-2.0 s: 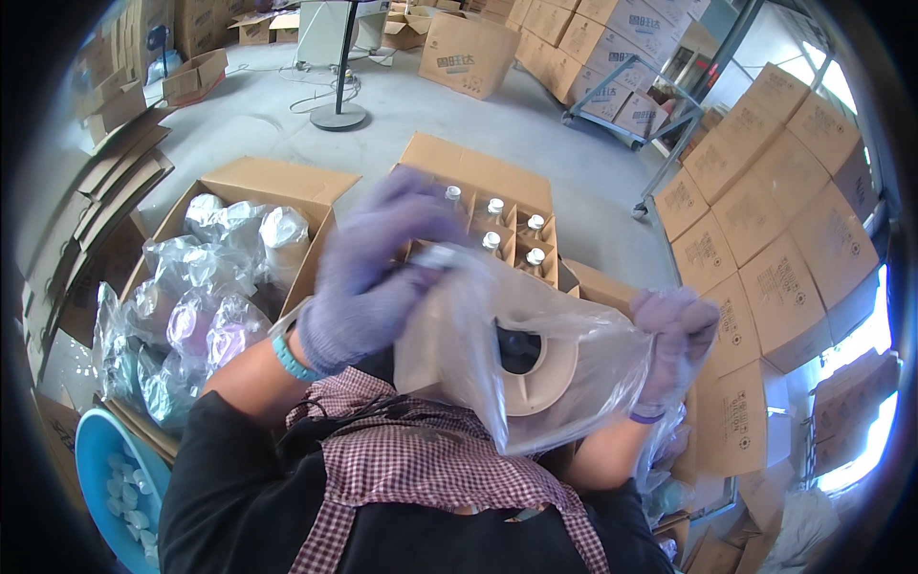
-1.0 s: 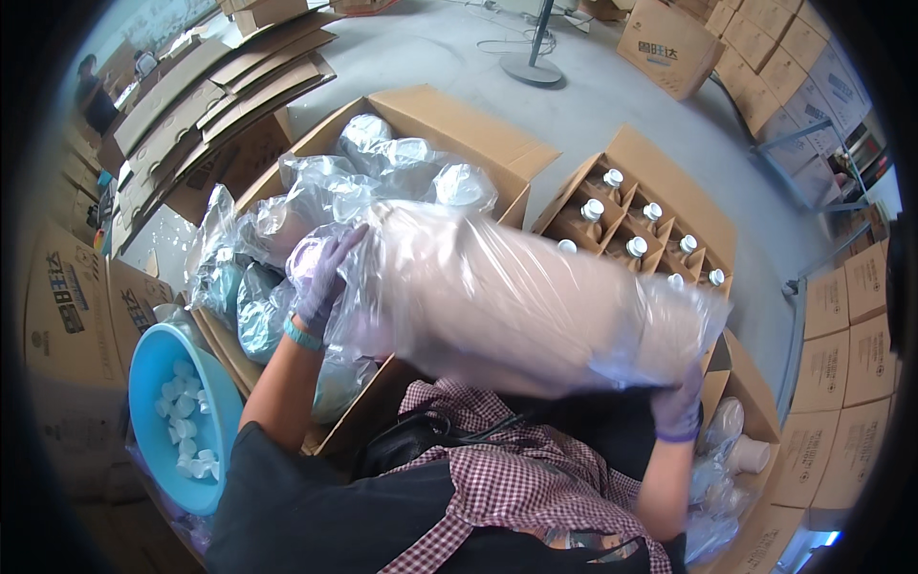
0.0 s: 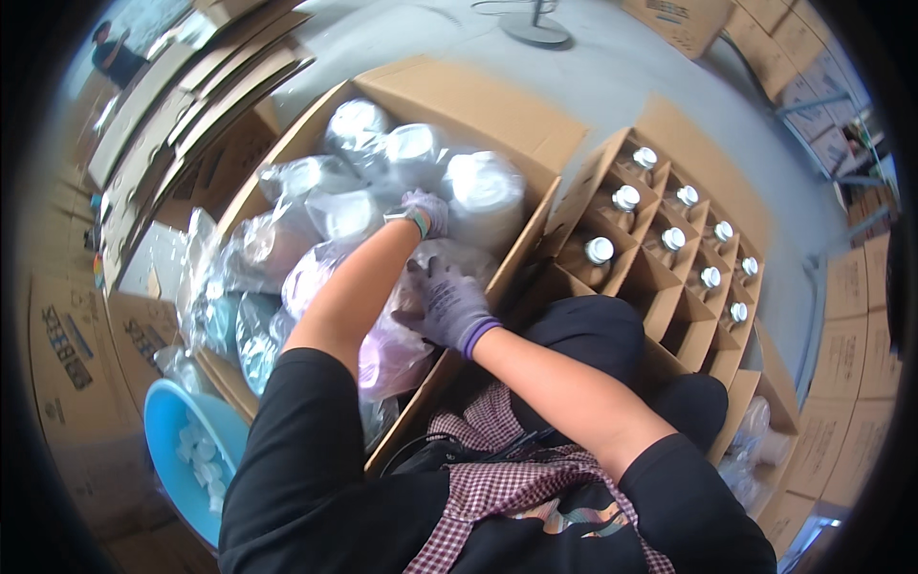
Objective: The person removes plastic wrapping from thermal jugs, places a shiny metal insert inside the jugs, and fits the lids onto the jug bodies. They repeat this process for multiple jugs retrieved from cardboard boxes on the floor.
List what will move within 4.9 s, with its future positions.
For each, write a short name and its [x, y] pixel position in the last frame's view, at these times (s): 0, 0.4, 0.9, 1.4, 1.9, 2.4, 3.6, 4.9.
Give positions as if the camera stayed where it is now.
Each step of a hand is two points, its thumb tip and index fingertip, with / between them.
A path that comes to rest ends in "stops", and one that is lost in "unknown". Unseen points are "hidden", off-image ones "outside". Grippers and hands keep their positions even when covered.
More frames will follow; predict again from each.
beige thermal jug: [445, 276] [450, 253] [427, 298] stops
white thermal jug body: [482, 201] [492, 114] [730, 331] [676, 336] [744, 413] [764, 443] [700, 382] [700, 382]
white round jug lid: [482, 175] [494, 7] [791, 152] [730, 260] [769, 302] [762, 342] [744, 151] [737, 138]
clear plastic bag of white jug: [482, 201] [496, 115] [737, 344] [637, 417] [656, 476] stops
shiny metal insert: [707, 280] [707, 280] hidden hidden hidden hidden [731, 288] [792, 381]
left hand: [438, 229]/[435, 218] [458, 171]/[446, 152] [652, 489]/[736, 422] [576, 418]/[604, 370] [766, 253]/[773, 283] [807, 290]/[790, 251] [781, 212]/[770, 218] [764, 191]/[777, 183]
right hand: [400, 310]/[418, 258] [406, 302]/[417, 255] [785, 362]/[776, 328] [600, 466]/[658, 439] [764, 423]/[825, 380] [786, 456]/[823, 409] [733, 256]/[741, 249] [795, 361]/[782, 301]

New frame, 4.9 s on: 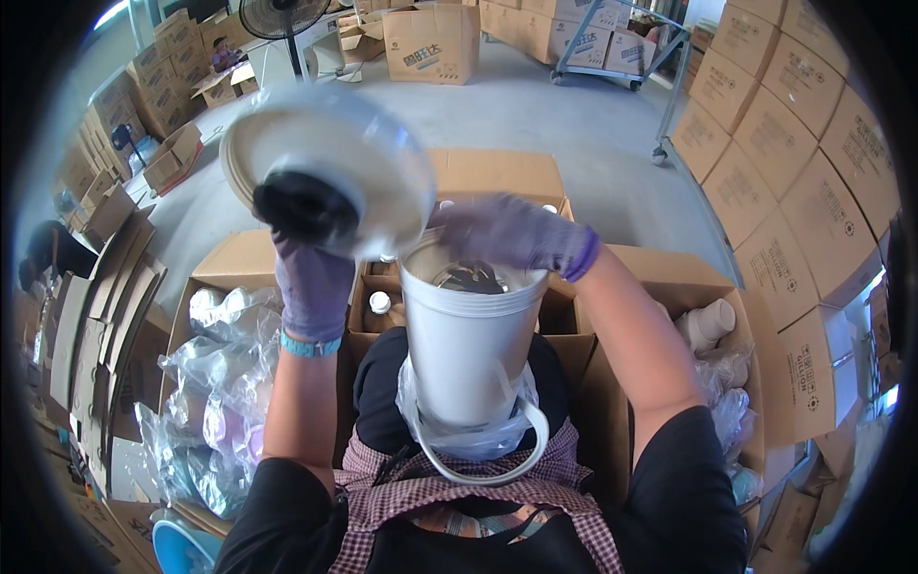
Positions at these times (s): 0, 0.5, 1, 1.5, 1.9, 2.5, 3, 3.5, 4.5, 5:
white thermal jug body: [468, 352] [471, 350] [470, 350] [497, 349] [467, 344] [471, 357] [479, 364] [452, 353] [482, 355] [447, 475]
white round jug lid: [327, 175] [477, 248] [476, 249] [486, 254] [489, 256] [482, 272] [501, 270] [475, 261] [520, 267] [487, 511]
clear plastic bag of white jug: [466, 435] [466, 435] [466, 435] [466, 435] [466, 435] [466, 435] [466, 435] [466, 435] [466, 435] [482, 456]
left hand: [288, 214]/[319, 189] [389, 234]/[441, 220] [391, 242]/[438, 243] [541, 309]/[502, 265] [441, 200]/[457, 236] [414, 291]/[433, 256] [437, 300]/[451, 269] [429, 237]/[444, 258] [464, 240]/[471, 264] [456, 351]/[479, 358]
right hand: [446, 264]/[433, 233] [527, 302]/[524, 271] [523, 293]/[521, 267] [498, 236]/[489, 224] [515, 282]/[518, 267] [553, 263]/[530, 279] [519, 329]/[530, 288] [476, 310]/[499, 282] [549, 286]/[554, 280] [523, 489]/[540, 472]

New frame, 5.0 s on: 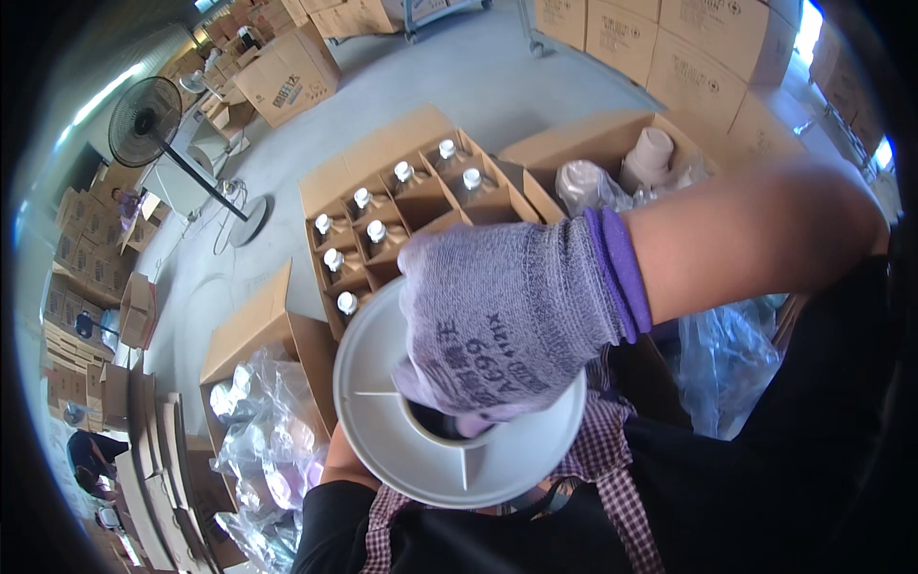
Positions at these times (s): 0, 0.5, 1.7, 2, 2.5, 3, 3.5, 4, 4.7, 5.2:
white thermal jug body: [466, 409] [470, 362] [383, 354] [382, 338] [472, 221] [652, 142] [611, 174] [620, 174] stops
white round jug lid: [456, 402] [401, 319] [275, 403] [295, 392] [314, 292] hidden hidden hidden hidden hidden
clear plastic bag of white jug: [472, 370] [499, 382] [371, 359] [372, 345] [465, 227] [648, 149] [610, 178] [620, 174] stops
pink thermal jug body: [585, 187] [585, 187] [585, 187] [585, 187] [585, 187] [585, 187] [585, 187] [577, 206] [625, 119] [411, 250]
clear plastic bag of pink jug: [585, 189] [585, 189] [585, 189] [585, 189] [585, 189] [585, 189] [585, 189] [577, 208] [623, 130] [394, 213]
left hand: [398, 292]/[426, 289] [372, 392]/[375, 379] [262, 385]/[275, 363] [271, 382]/[284, 358] [287, 324]/[291, 306] [335, 327]/[352, 330] [349, 322]/[354, 323] [343, 314]/[353, 317] [358, 291]/[377, 293] [385, 323]/[348, 270]
right hand: [479, 366]/[485, 342] [534, 261]/[524, 245] [505, 319]/[532, 275] [493, 315]/[474, 336] [522, 284]/[508, 276] [646, 176]/[643, 178] [609, 223]/[616, 222] [586, 212]/[595, 216] [623, 196]/[624, 168] [455, 316]/[467, 177]

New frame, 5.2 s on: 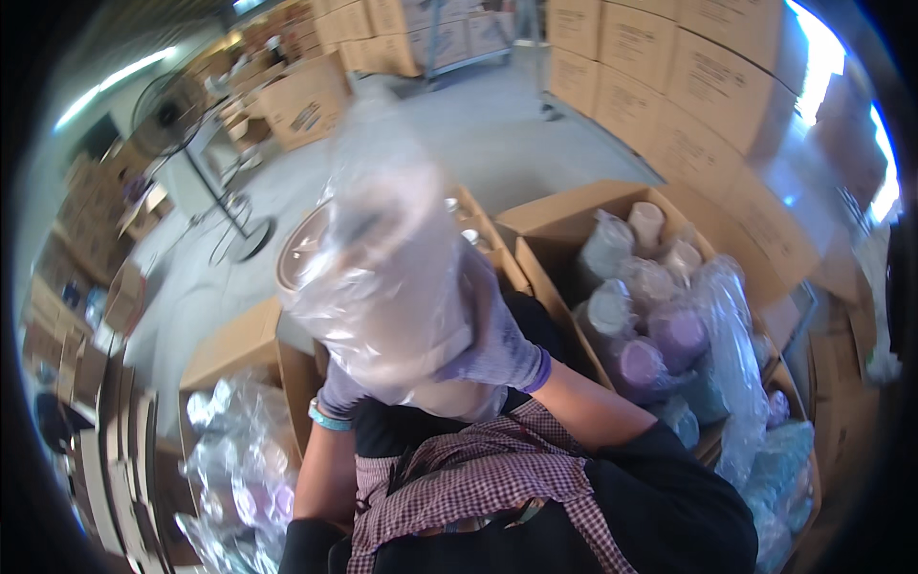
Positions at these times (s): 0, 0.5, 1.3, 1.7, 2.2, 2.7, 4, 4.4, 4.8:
pink thermal jug body: [402, 309] [397, 348] [395, 307] [384, 341] [382, 348] [391, 341] [398, 333] [391, 334] [382, 320]
pink round jug lid: [351, 237] [367, 283] [372, 255] [313, 291] [310, 279] [323, 277] [339, 266] [355, 261] [347, 252]
clear plastic bag of pink jug: [390, 273] [428, 403] [425, 388] stops
empty clear plastic bag: [732, 344] [732, 344] [732, 344] [762, 310] [641, 348] [608, 391] [702, 377] [708, 359] [708, 359]
left hand: [370, 369]/[340, 315] [389, 441]/[374, 402] [287, 303]/[279, 256] [293, 287]/[316, 268] [264, 295]/[294, 272] [260, 302]/[296, 272] [261, 287]/[302, 259] [273, 270]/[323, 230] [293, 290]/[307, 246]
right hand: [435, 372]/[459, 248] [494, 417]/[483, 377] [430, 227]/[416, 216] [734, 279]/[756, 267] [640, 396]/[645, 389] [595, 371]/[596, 370] [624, 360]/[603, 358] [534, 315]/[539, 268] [384, 224]/[376, 217]

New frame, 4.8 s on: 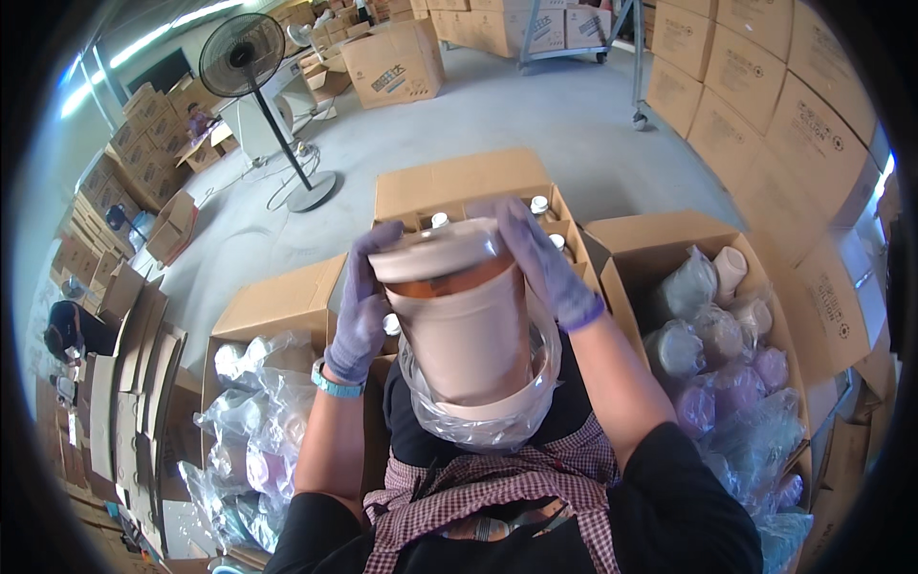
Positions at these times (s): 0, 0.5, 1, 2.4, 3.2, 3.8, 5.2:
shiny metal insert: [556, 245] [556, 245] [556, 245] [383, 126] [446, 254] hidden hidden
pink thermal jug body: [466, 337] [460, 316] [460, 316] [460, 316] [460, 316] [465, 359] [473, 345]
pink round jug lid: [435, 247] [426, 186] [426, 185] [254, 155] [313, 336] [450, 259] [453, 248]
left hand: [367, 287]/[388, 231] [398, 200]/[414, 197] [429, 223]/[417, 189] [284, 185]/[306, 147] [289, 296]/[339, 260] [349, 285]/[410, 236] [332, 236]/[380, 233]
right hand: [492, 228]/[476, 212] [438, 214]/[418, 152] [441, 178]/[413, 181] [483, 173]/[510, 105] [451, 279]/[421, 261] [515, 310]/[499, 253] [498, 212]/[466, 214]

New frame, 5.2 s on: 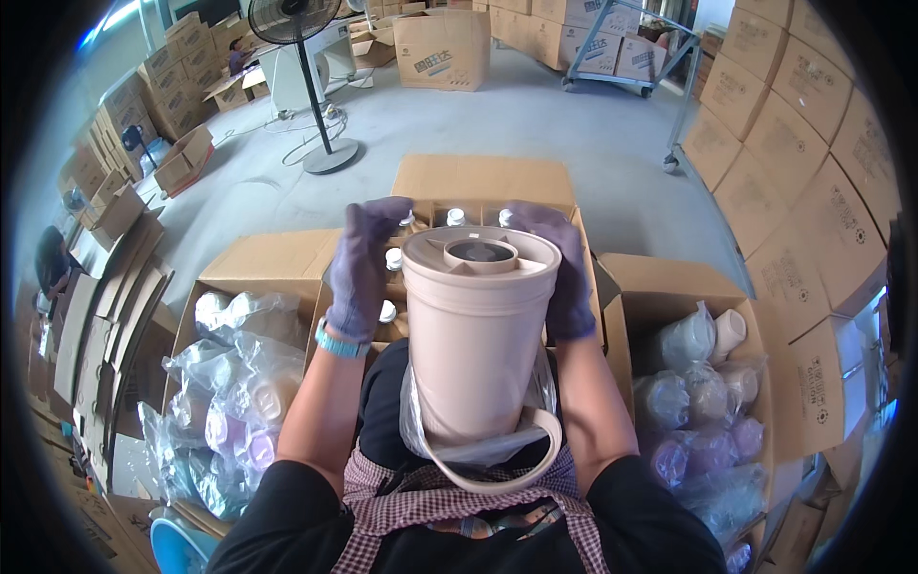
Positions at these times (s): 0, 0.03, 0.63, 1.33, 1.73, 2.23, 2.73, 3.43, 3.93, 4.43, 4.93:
pink thermal jug body: [476, 359] [475, 360] [492, 377] [485, 367] [493, 370] [481, 361] [483, 367] [452, 372] [472, 361] [499, 407] [492, 482]
pink round jug lid: [480, 254] [478, 255] [489, 282] [506, 269] [516, 270] [501, 263] [499, 278] [470, 273] [494, 260] [536, 326] [514, 522]
left hand: [357, 209]/[408, 219] [356, 203]/[412, 218] [549, 357]/[519, 294] [480, 329]/[473, 277] [509, 327]/[498, 278] [449, 308]/[460, 269] [398, 228]/[449, 268] [445, 238]/[454, 246] [424, 215]/[436, 246] [448, 279]/[471, 261] [457, 419]/[477, 389]
right hand: [541, 231]/[504, 223] [545, 240]/[512, 228] [525, 243]/[507, 240] [545, 323]/[543, 278] [551, 333]/[544, 277] [529, 315]/[532, 276] [545, 338]/[545, 295] [425, 320]/[450, 299] [484, 301]/[521, 283] [600, 328]/[572, 298] [523, 554]/[566, 502]

